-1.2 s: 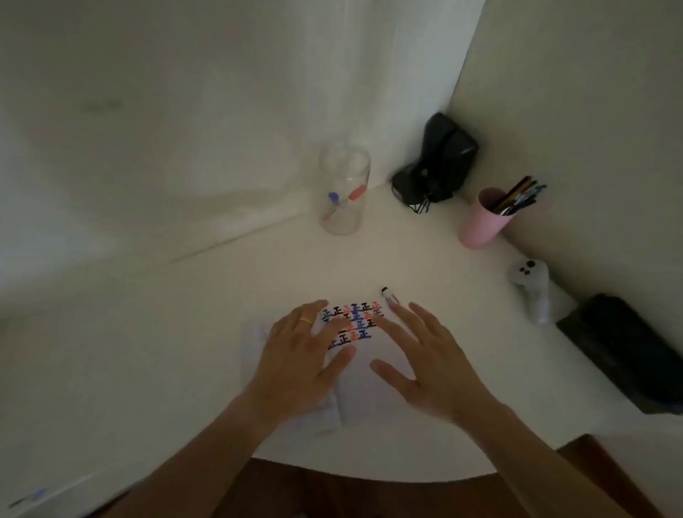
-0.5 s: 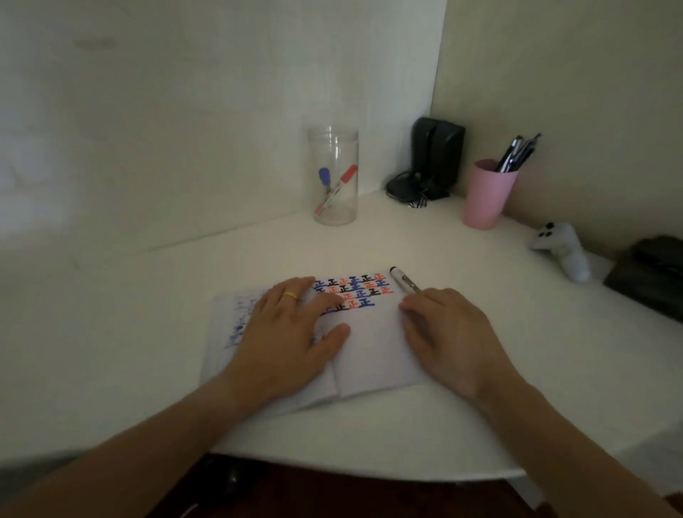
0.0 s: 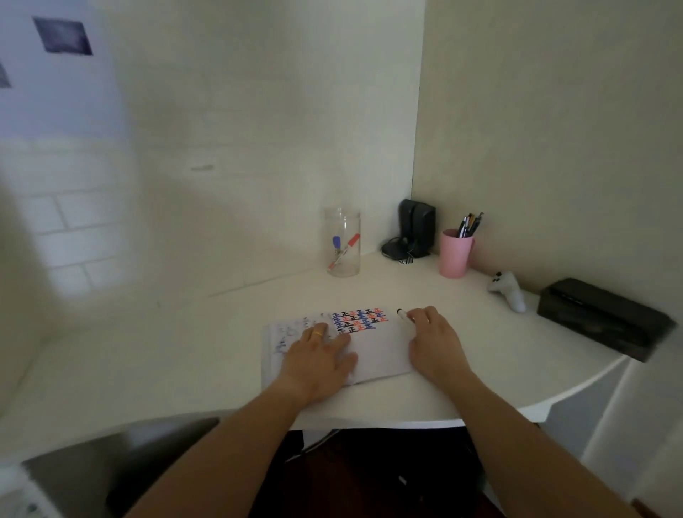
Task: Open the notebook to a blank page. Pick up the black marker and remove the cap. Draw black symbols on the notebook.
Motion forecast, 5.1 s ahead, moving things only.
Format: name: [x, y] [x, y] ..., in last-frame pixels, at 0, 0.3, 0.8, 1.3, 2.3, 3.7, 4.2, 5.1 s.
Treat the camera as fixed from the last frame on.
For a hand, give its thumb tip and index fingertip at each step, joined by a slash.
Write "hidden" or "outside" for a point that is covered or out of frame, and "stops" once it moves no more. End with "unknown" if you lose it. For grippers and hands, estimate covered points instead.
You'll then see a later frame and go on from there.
white-barrelled black marker: [407, 317] [410, 328] [402, 290] [395, 297] [396, 289] [422, 309] stops
black marker cap: hidden hidden [368, 304] [352, 300] [363, 296] [339, 304] stops
left hand: [352, 356]/[346, 338] [354, 346]/[344, 327] [356, 314]/[347, 311] [357, 301]/[357, 299] [363, 291]/[358, 312] [346, 326]/[343, 313] stops
right hand: [423, 344]/[412, 320] [405, 328]/[408, 325] [385, 281]/[382, 286] [372, 293]/[367, 293] [374, 277]/[368, 293] [383, 314]/[382, 315] stops

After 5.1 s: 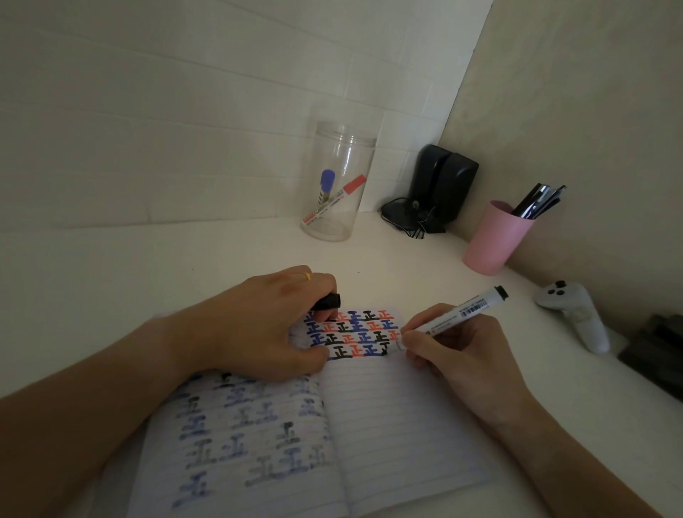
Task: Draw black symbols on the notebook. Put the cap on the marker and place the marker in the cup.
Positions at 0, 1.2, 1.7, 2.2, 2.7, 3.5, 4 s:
white-barrelled black marker: [448, 319] [410, 261] [401, 263] [389, 265] [378, 284] [359, 260] [375, 71]
black marker cap: [327, 301] [314, 260] [320, 261] [325, 265] [320, 287] [309, 264] [336, 83]
left hand: [336, 350]/[330, 316] [325, 264]/[327, 257] [330, 266]/[336, 255] [332, 273]/[342, 259] [321, 265]/[294, 309] [310, 244]/[293, 275] [248, 219]/[244, 235]
right hand: [405, 336]/[403, 339] [399, 255]/[389, 253] [392, 261]/[385, 256] [391, 262]/[379, 256] [371, 285]/[364, 277] [389, 261]/[377, 248] [405, 56]/[411, 46]

